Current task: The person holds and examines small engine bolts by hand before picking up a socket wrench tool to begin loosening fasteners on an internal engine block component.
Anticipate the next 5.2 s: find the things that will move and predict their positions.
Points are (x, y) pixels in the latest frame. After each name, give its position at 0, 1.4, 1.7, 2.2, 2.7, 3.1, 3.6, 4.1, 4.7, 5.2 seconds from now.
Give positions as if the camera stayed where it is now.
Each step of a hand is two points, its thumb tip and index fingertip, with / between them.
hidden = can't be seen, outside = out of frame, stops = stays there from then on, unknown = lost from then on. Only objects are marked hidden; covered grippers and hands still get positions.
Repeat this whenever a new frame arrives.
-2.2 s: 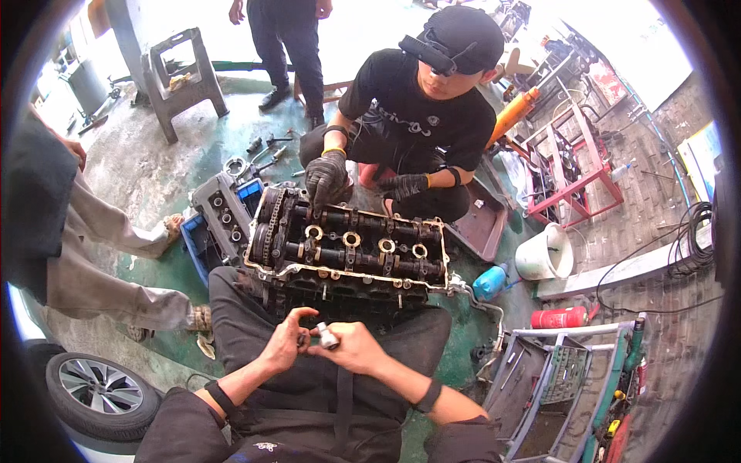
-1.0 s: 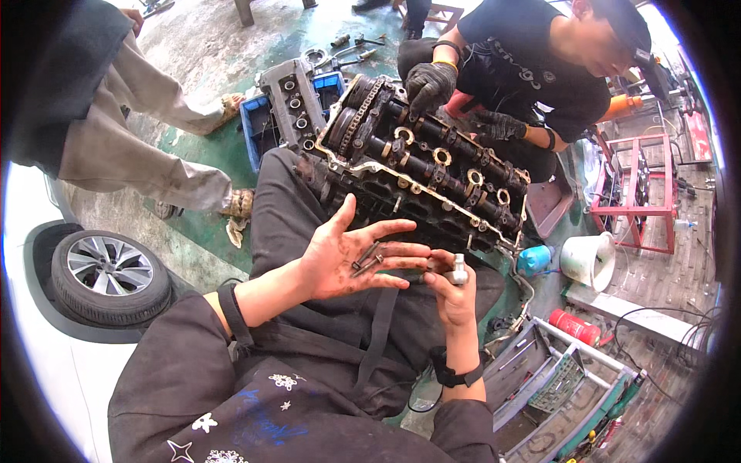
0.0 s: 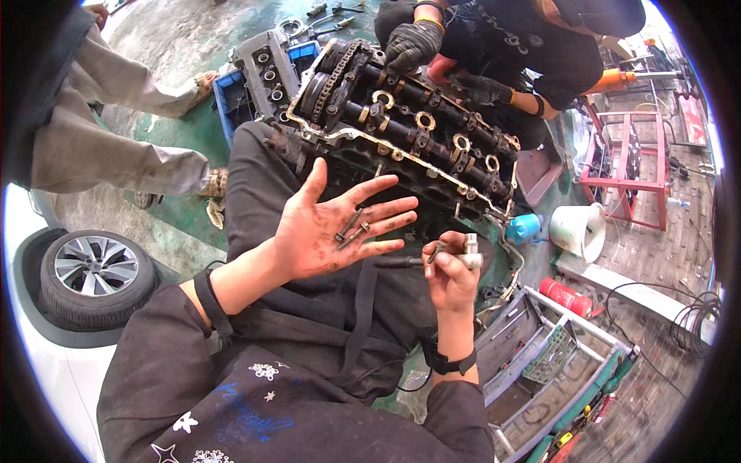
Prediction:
ratchet socket wrench: (468, 259) (432, 281) (471, 260) (550, 145) (528, 138) (515, 134) (481, 193) (387, 271) (455, 239) (518, 120)
handful of small engine bolts: (351, 228) (364, 256) hidden hidden hidden hidden hidden hidden hidden hidden
single dark engine bolt: (437, 251) (379, 272) (412, 246) (523, 143) (503, 137) (484, 148) (443, 173) (433, 193) (420, 217) hidden
left hand: (320, 151)/(399, 174) (369, 235)/(412, 232) (329, 234)/(349, 235) (286, 181)/(292, 178) (289, 180)/(291, 179) (292, 181)/(294, 181) (295, 197)/(318, 183) (361, 238)/(393, 232) (323, 218)/(333, 218) (300, 171)/(300, 172)
right hand: (443, 258)/(442, 233) (395, 276)/(400, 256) (428, 256)/(434, 241) (528, 146)/(534, 144) (512, 142)/(517, 140) (499, 139)/(509, 141) (450, 182)/(461, 169) (369, 261)/(373, 248) (431, 226)/(436, 217) (507, 120)/(513, 123)

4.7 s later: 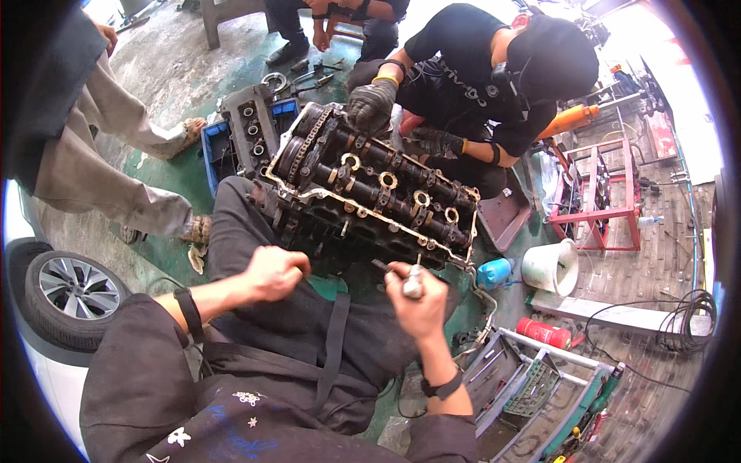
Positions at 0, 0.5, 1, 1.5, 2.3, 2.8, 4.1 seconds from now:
ratchet socket wrench: (413, 285) (473, 172) (460, 167) (450, 159) (447, 162) (448, 163) (437, 178)
left hand: (297, 268)/(305, 268) (277, 224)/(277, 226) (276, 228)/(275, 229) stops
right hand: (391, 274)/(395, 266) (463, 174)/(469, 176) (451, 171)/(452, 168) (440, 167)/(448, 166) (439, 173)/(449, 172) (437, 169)/(446, 175) (434, 179)/(443, 177)

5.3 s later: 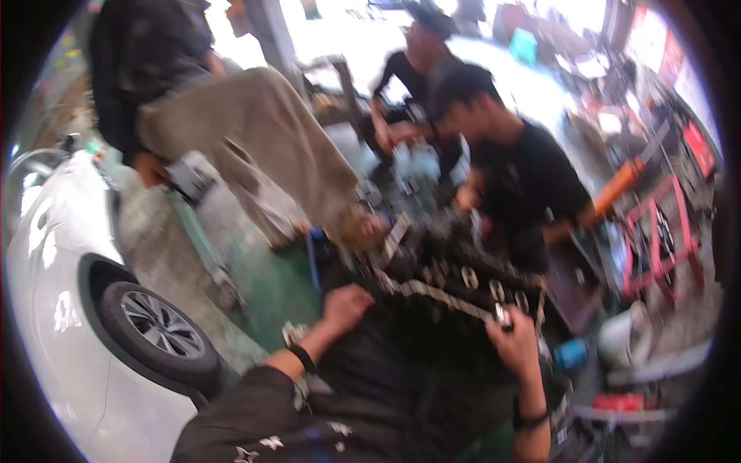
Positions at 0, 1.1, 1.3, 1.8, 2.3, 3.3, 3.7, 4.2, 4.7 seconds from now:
ratchet socket wrench: (502, 317) (519, 278) (513, 276) hidden hidden (514, 274) hidden hidden hidden
left hand: (367, 296)/(367, 295) (347, 290)/(337, 299) (331, 294)/(322, 305) (327, 294)/(317, 306) (333, 292)/(323, 303) stops
right hand: (489, 321)/(500, 320) (512, 286)/(515, 272) (510, 285)/(509, 269) (517, 276)/(504, 266) (502, 283)/(512, 270) (503, 281)/(511, 271) (520, 272)/(522, 274) (502, 287)/(512, 262) (506, 282)/(509, 264)

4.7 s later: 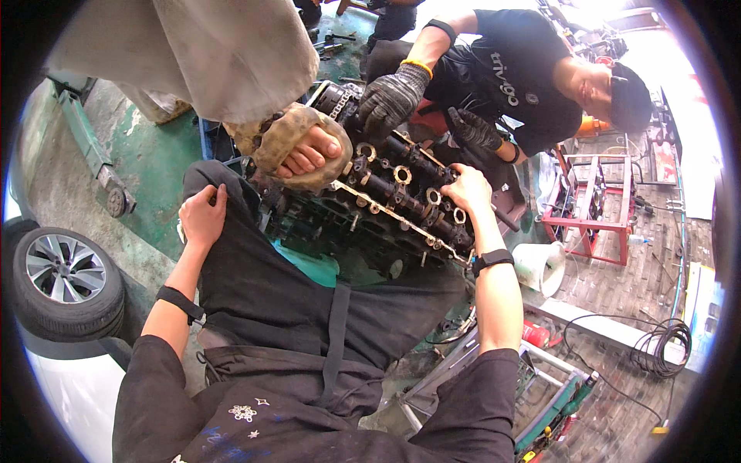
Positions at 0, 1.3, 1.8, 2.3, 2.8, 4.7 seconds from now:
left hand: (223, 182)/(212, 198) (224, 182)/(214, 196) (225, 182)/(216, 196) (226, 182)/(216, 196) (238, 187)/(229, 200) (238, 183)/(227, 198)
right hand: (446, 185)/(452, 163) (440, 185)/(451, 166) (450, 180)/(454, 173) stops

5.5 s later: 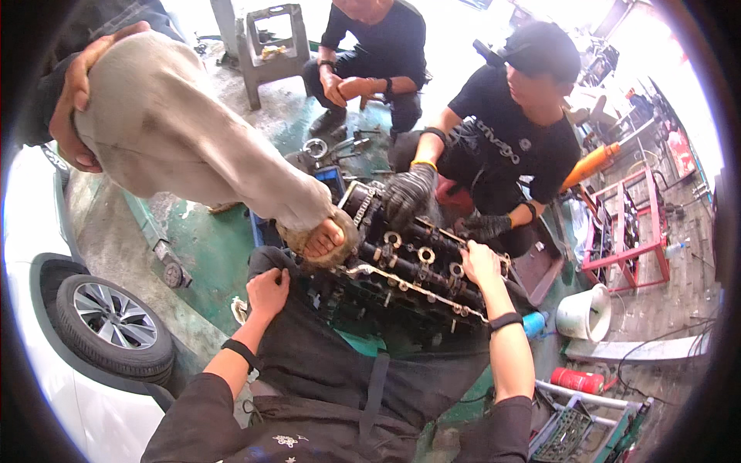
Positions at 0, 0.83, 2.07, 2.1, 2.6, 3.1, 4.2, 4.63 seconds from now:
right hand: (461, 249)/(470, 248) (462, 247)/(467, 243) (387, 260)/(396, 233) (386, 260)/(396, 233) (385, 260)/(395, 233) (387, 263)/(394, 235) (463, 240)/(466, 236) (464, 250)/(471, 242)

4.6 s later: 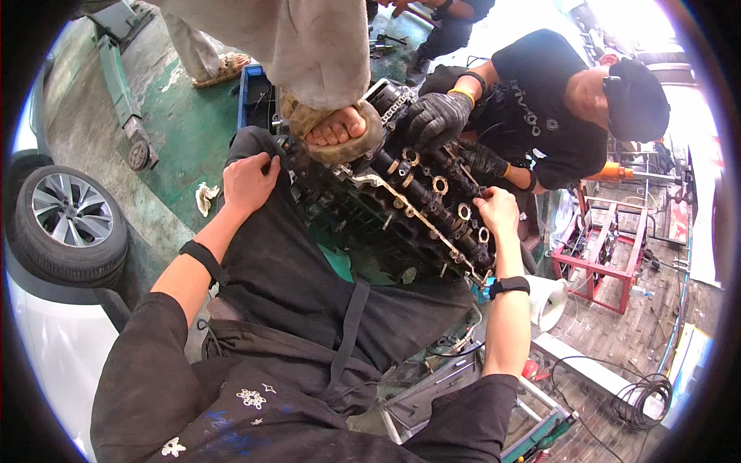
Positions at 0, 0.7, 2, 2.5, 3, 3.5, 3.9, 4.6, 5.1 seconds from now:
ratchet socket wrench: hidden (484, 194) hidden hidden hidden hidden hidden hidden (467, 157)
right hand: (477, 197)/(484, 191) (483, 189)/(489, 198) (484, 183)/(491, 185) (472, 178)/(481, 171) (456, 169)/(463, 166) (454, 165)/(459, 165) (456, 160)/(467, 163) (461, 155)/(469, 155) (462, 154)/(472, 159)

